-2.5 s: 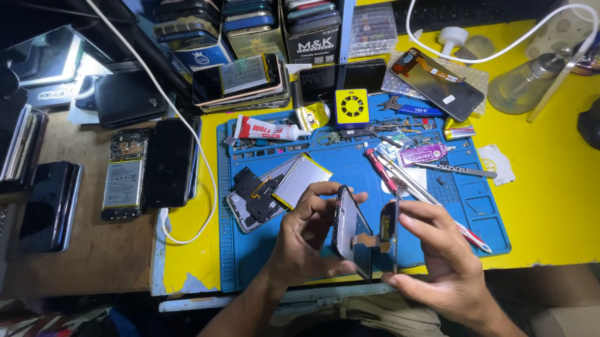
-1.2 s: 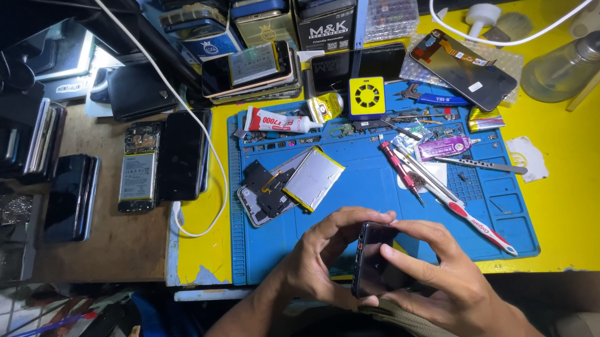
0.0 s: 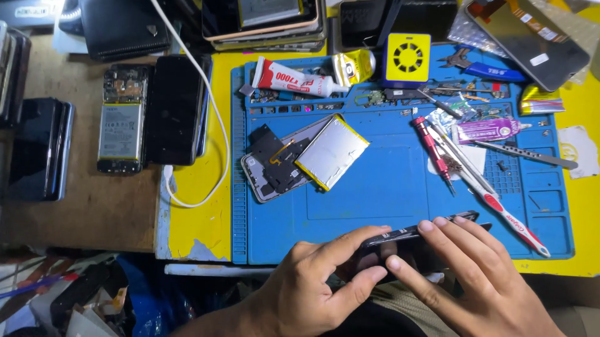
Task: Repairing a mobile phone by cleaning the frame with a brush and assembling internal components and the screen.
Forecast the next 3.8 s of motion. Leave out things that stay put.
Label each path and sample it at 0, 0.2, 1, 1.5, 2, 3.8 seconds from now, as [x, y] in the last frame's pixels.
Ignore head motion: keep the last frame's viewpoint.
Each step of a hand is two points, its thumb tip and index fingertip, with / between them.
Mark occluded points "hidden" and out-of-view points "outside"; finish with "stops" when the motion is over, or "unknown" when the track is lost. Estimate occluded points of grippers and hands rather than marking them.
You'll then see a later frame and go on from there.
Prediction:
phone frame with exposed circuit board: [412, 234] [416, 236] [402, 252] [375, 265] [371, 254] [378, 210]
black phone screen with flex cable: [412, 251] [412, 251] [397, 267] [376, 281] [373, 274] [387, 216]
left hand: [380, 276]/[385, 227] [379, 271]/[379, 230] [360, 274]/[371, 246] [316, 281]/[330, 256] [306, 272]/[309, 246] [321, 234]/[325, 211]
right hand: outside/[393, 263] [411, 277]/[381, 264] [401, 284]/[386, 276] [462, 277]/[457, 235] [456, 261]/[448, 239] [399, 275]/[389, 221]

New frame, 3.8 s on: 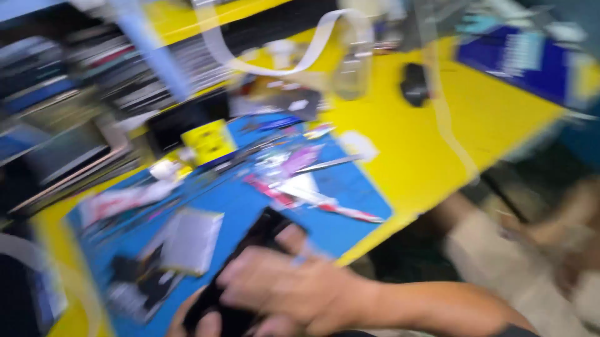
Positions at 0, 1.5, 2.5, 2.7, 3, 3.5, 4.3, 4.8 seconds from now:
phone frame with exposed circuit board: [240, 270] [210, 295] [268, 323] [277, 333] [272, 326] [246, 311] stops
black phone screen with flex cable: [249, 270] [216, 295] hidden hidden hidden hidden hidden hidden
left hand: [209, 323]/[210, 297] outside/[190, 324] outside/[231, 325] outside outside outside/[230, 330] [220, 336]/[229, 332] [220, 334]/[230, 333]
right hand: [263, 317]/[236, 279] [257, 286]/[240, 256] [262, 290]/[259, 301] [261, 310]/[269, 318] [245, 307]/[250, 309] [262, 329]/[253, 322] stops

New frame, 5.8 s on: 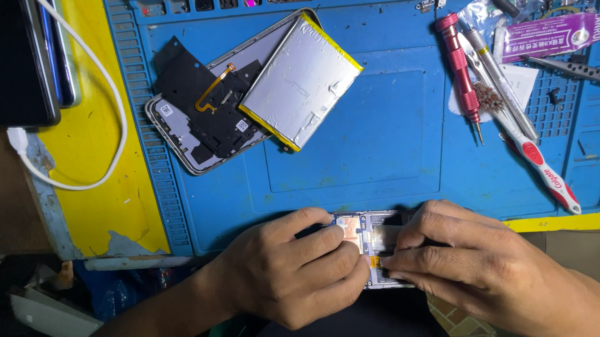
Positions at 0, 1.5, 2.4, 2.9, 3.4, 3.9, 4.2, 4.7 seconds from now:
phone frame with exposed circuit board: [384, 249] [453, 331] [448, 206] [450, 204] [448, 213] [447, 224] [450, 225] [454, 223]
left hand: [357, 259]/[358, 266] outside [419, 244]/[424, 212] [418, 236]/[425, 213] [424, 237]/[428, 196] [432, 230]/[425, 219] [433, 225]/[425, 221] [433, 217]/[401, 230]
right hand: [399, 282]/[383, 265] [413, 295]/[397, 270] [501, 164]/[522, 151] [502, 165]/[523, 153] [494, 171]/[520, 156] [495, 188]/[521, 172] [499, 193]/[524, 179] [498, 196]/[530, 175]

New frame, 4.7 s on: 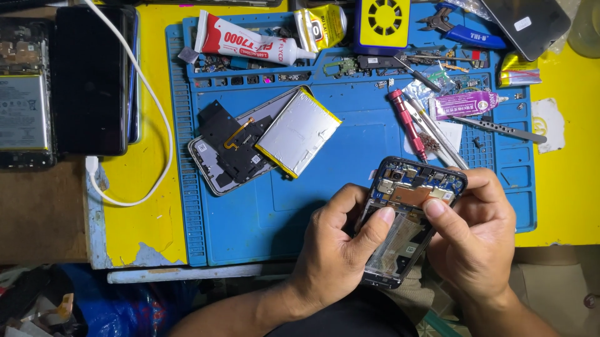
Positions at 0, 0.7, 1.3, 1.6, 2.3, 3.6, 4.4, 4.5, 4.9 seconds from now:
phone frame with exposed circuit board: [405, 221] [398, 211] [402, 216] [402, 214] [388, 218] [385, 208] [374, 212] [376, 218] [401, 239]
left hand: [387, 213]/[369, 227] [377, 208]/[373, 213] [383, 226]/[375, 227] [387, 225]/[378, 221] [378, 215]/[370, 212] [369, 223]/[364, 212] [356, 213]/[359, 192] [359, 215]/[364, 195] [381, 239]/[382, 237]
right hand: [432, 202]/[452, 188] [372, 233]/[392, 190] [384, 216]/[387, 200] [389, 209]/[390, 197] [396, 213]/[378, 190] [381, 240]/[395, 214] [386, 248]/[375, 228] [395, 236]/[414, 215] [387, 244]/[385, 224]

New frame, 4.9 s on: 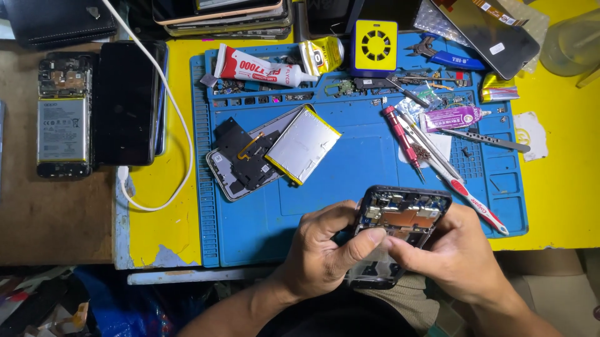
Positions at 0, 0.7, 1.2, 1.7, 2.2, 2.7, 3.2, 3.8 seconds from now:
phone frame with exposed circuit board: [396, 234] [395, 232] [395, 241] [420, 227] [431, 223] [422, 228] [321, 242] [227, 214]
left hand: [376, 231]/[379, 232] [372, 240]/[359, 236] [367, 228]/[355, 227] [383, 243]/[374, 200] [377, 248]/[374, 207] [360, 237]/[365, 214] [295, 246]/[309, 252] [204, 224]/[209, 250]
right hand: [384, 241]/[383, 223] [379, 233]/[377, 219] [377, 244]/[384, 232] [401, 225]/[403, 211] [411, 219]/[415, 203] [404, 222]/[409, 207] [344, 233]/[329, 219] [292, 193]/[304, 104]

